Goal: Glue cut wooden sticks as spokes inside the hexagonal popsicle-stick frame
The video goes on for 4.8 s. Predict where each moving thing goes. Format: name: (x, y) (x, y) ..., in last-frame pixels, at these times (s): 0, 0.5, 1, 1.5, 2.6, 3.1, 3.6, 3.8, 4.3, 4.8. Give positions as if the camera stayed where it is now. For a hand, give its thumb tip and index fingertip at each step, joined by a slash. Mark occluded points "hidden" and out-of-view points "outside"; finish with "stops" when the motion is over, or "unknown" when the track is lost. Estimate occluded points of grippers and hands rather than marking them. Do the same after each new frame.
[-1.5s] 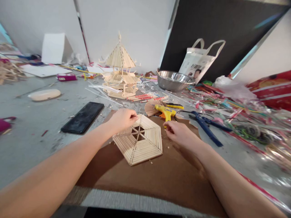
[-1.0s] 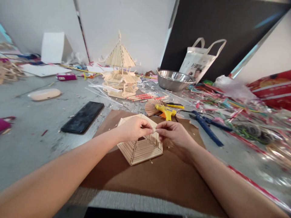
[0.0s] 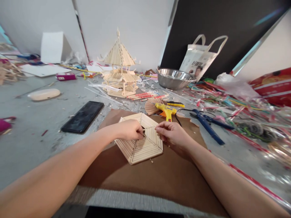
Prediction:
wooden sticks in a red wrapper: hidden hidden hidden hidden (145, 100) (140, 105) (135, 107) (133, 108) stops
short cut wooden stick: (150, 128) (168, 118) hidden hidden hidden hidden hidden hidden hidden hidden
short cut wooden stick: hidden hidden hidden hidden hidden hidden hidden (168, 85) (151, 115) (153, 130)
left hand: (143, 139)/(141, 140) (127, 114)/(125, 115) (127, 112)/(127, 115) (141, 101)/(140, 102) (138, 103)/(136, 104) (132, 108)/(130, 110) (122, 111)/(122, 114) (123, 109)/(122, 111) (153, 119)/(151, 121) (144, 138)/(143, 139)
right hand: (155, 129)/(156, 131) (168, 118)/(167, 120) (188, 117)/(186, 118) (183, 113)/(181, 121) (184, 106)/(182, 110) (176, 95)/(178, 95) (173, 93)/(174, 94) (169, 89)/(167, 88) (151, 115)/(151, 116) (159, 127)/(157, 128)

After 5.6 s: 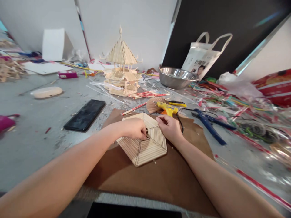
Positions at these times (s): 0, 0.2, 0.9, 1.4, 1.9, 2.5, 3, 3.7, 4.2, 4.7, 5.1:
yellow hot glue gun: (168, 110) (168, 110) (168, 110) (168, 110) (168, 110) (168, 110) (170, 108) (188, 125) (188, 134) stops
short cut wooden stick: (153, 127) (153, 127) (152, 127) (151, 127) (151, 128) (143, 129) (145, 128) (142, 126) (143, 129) stops
left hand: (145, 138)/(145, 140) (146, 138)/(144, 140) (144, 137)/(143, 139) (144, 137)/(143, 138) (144, 137)/(143, 138) (141, 132)/(139, 134) (143, 127)/(141, 129) (140, 124)/(139, 127) (142, 129)/(140, 131) stops
right hand: (158, 119)/(155, 120) (162, 118)/(159, 119) (162, 138)/(160, 134) (161, 143)/(160, 138) (162, 142)/(161, 137) (176, 120)/(177, 125) (170, 116)/(172, 119) (190, 137)/(186, 135) (189, 143)/(182, 138) (189, 147)/(179, 143) (191, 147)/(177, 140)

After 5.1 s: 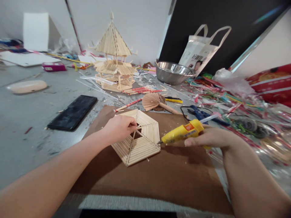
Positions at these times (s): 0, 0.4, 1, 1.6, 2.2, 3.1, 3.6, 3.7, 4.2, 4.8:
yellow hot glue gun: (185, 132) (185, 132) (187, 133) (183, 135) (175, 125) (175, 122) (173, 129) (173, 131) (178, 123) (173, 131)
short cut wooden stick: (137, 127) (137, 127) (138, 127) (138, 127) (142, 126) (143, 125) (139, 116) (138, 116) (135, 120) (135, 118)
left hand: (137, 127)/(134, 130) (137, 127)/(134, 130) (136, 127)/(133, 131) (137, 128)/(133, 131) (137, 133)/(136, 135) (138, 136)/(139, 138) (140, 117)/(136, 121) (140, 116)/(134, 119) (140, 117)/(139, 115) (139, 114)/(133, 116)

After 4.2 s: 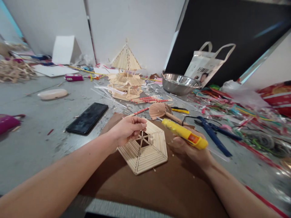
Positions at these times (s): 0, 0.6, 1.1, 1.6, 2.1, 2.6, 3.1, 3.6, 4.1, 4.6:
yellow hot glue gun: (186, 134) (181, 142) (175, 149) (175, 149) (175, 149) (175, 149) (179, 146) (185, 135) stops
left hand: (149, 126)/(147, 124) (147, 123)/(142, 125) (146, 123)/(140, 127) (148, 125)/(141, 128) (148, 125)/(141, 128) (148, 125)/(143, 128) (148, 126)/(143, 129) (147, 129)/(146, 132) stops
right hand: (175, 138)/(176, 137) (170, 146)/(173, 142) (167, 151)/(170, 145) (167, 150)/(169, 145) (169, 149)/(170, 145) (169, 150)/(171, 145) (169, 148)/(173, 146) (174, 141)/(175, 142) (173, 143)/(172, 141) (172, 143)/(172, 140)

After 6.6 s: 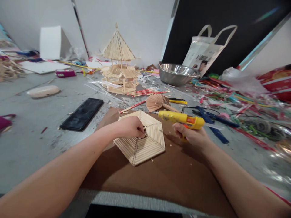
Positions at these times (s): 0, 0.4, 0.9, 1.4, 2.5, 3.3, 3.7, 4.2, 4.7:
hexagonal wooden stick frame: (140, 137) (140, 137) (140, 137) (140, 137) (140, 137) (140, 137) (140, 137) (141, 137) (146, 140)
yellow hot glue gun: (184, 120) (184, 120) (185, 120) (184, 120) (185, 120) (184, 118) (178, 116) (183, 110) (176, 108)
left hand: (144, 136)/(143, 137) (144, 136)/(142, 138) (143, 136)/(142, 138) (143, 136)/(142, 138) (143, 137)/(142, 139) (140, 126)/(137, 129) (125, 116)/(122, 117) (128, 115)/(123, 120) (129, 119)/(123, 123)
right hand: (174, 124)/(177, 130) (174, 124)/(178, 130) (173, 125)/(177, 129) (173, 125)/(178, 130) (174, 124)/(177, 130) (174, 123)/(176, 128) (176, 115)/(173, 121) (181, 116)/(178, 114) (172, 113)/(173, 118)

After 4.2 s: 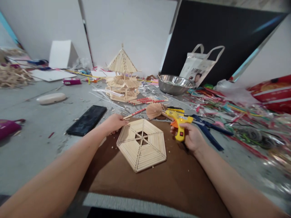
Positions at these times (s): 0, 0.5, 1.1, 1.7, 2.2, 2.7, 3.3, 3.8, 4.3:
hexagonal wooden stick frame: (142, 143) (146, 146) (149, 150) (145, 150) (144, 115) (147, 113) (150, 120) (151, 127) (152, 131)
yellow hot glue gun: (178, 120) (173, 117) (177, 117) stops
left hand: (129, 122)/(125, 126) (131, 125)/(125, 130) (135, 127)/(128, 131) unknown
right hand: (179, 124)/(175, 122) (170, 121)/(171, 126) (167, 135)/(169, 141) (168, 130)/(165, 132) (174, 123)/(168, 125) (175, 122)/(170, 121) (178, 123)/(177, 121) (174, 129)/(172, 125) (181, 122)/(179, 122)

